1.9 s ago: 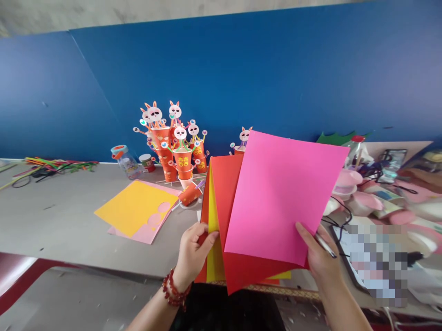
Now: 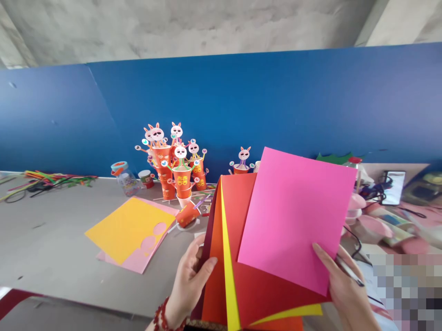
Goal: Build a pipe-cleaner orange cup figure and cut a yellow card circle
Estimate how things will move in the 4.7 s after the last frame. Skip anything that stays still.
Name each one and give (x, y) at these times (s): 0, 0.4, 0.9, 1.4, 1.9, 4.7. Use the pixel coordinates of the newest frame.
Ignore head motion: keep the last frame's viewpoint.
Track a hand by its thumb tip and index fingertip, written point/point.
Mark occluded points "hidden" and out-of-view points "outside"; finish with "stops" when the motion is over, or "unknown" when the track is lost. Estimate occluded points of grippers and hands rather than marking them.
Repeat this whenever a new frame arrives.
yellow card sheet: (230, 271) (229, 271) (230, 271) (228, 270) (223, 269) (163, 228)
black and silver pen: (349, 271) (346, 269) (348, 268) (342, 266) (340, 267) hidden
left hand: (213, 255)/(211, 235) (215, 254)/(212, 235) (209, 252)/(209, 236) (213, 252)/(207, 231) (210, 250)/(204, 232) (132, 229)/(137, 210)

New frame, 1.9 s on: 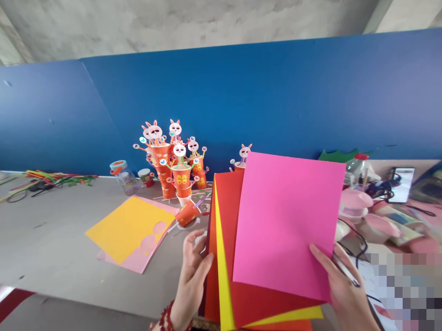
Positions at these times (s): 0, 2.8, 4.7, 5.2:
stack of pink, red and orange card sheets: (276, 237) hidden (202, 254) (152, 245)
yellow card sheet: (224, 271) (161, 229) (266, 213) (292, 211)
black and silver pen: (345, 269) hidden (355, 247) (378, 246)
left hand: (209, 252)/(204, 233) (128, 231)/(134, 211) (186, 238)/(187, 221) unknown

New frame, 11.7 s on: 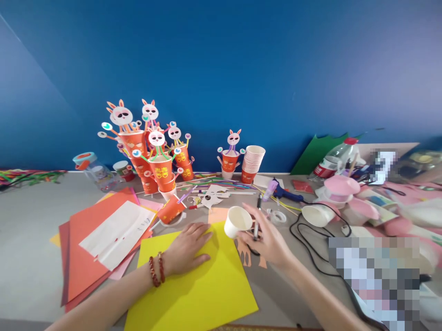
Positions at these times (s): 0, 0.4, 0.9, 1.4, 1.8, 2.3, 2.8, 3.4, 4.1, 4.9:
black and silver pen: (257, 219) (237, 216) (251, 218) (251, 220) (251, 218) (249, 220) (240, 223) stops
white paper cup: (238, 222) (221, 223) (221, 221) (225, 222) stops
left hand: (208, 257)/(215, 235) (220, 239)/(215, 207) (220, 233)/(217, 207) (223, 234)/(221, 209) (223, 233)/(221, 209) (224, 233)/(222, 208) (221, 236)/(222, 206) (215, 236)/(214, 202) (207, 225)/(219, 214) (202, 220)/(211, 205)
right hand: (244, 231)/(244, 206) (225, 234)/(224, 208) (247, 214)/(239, 207) (244, 216)/(237, 209) (246, 218)/(238, 208) (234, 233)/(235, 207) (229, 233)/(229, 213) (232, 233)/(233, 214) stops

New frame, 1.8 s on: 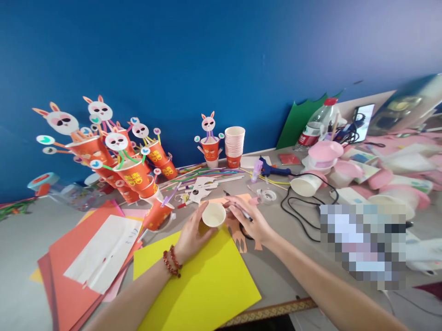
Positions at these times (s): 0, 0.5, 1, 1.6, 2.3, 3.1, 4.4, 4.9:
black and silver pen: (239, 207) (236, 210) (229, 214) (231, 212) (231, 213) (232, 213) hidden hidden
left hand: (214, 227)/(208, 203) (215, 227)/(209, 202) (214, 230)/(208, 201) (207, 232)/(199, 198) (194, 224)/(204, 211) (190, 220)/(195, 202) (207, 299)/(207, 250) unknown
right hand: (233, 208)/(225, 199) (223, 226)/(220, 200) (220, 226)/(217, 205) (223, 225)/(221, 205) stops

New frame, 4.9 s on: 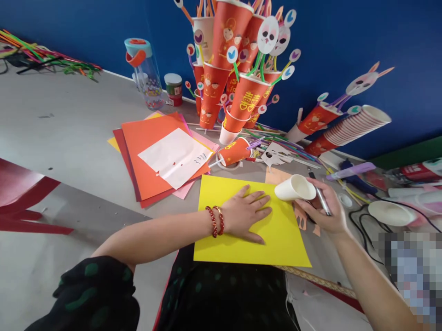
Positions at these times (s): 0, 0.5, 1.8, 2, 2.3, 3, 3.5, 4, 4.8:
black and silver pen: hidden (320, 195) (320, 193) (318, 192) (317, 192) (327, 198) (353, 220) (318, 215) (311, 218)

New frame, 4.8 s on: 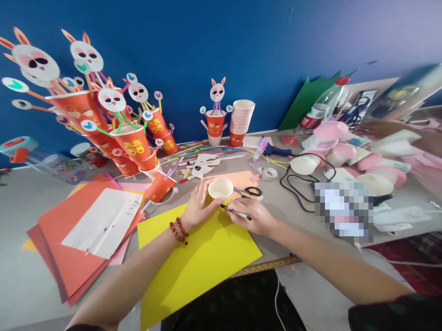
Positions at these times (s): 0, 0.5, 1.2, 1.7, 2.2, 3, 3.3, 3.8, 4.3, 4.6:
black and silver pen: (237, 212) (246, 200) (243, 201) (242, 209) (243, 164) (205, 166) (203, 165) (203, 166) (215, 165) (226, 167)
right hand: (230, 212)/(228, 215) (239, 200)/(238, 205) (237, 201)/(236, 205) (237, 207)/(237, 212) (233, 169)/(235, 169) (206, 177)/(205, 177) (205, 178)/(205, 178) (207, 180)/(206, 180) (214, 175)/(214, 176) (222, 175)/(222, 177)

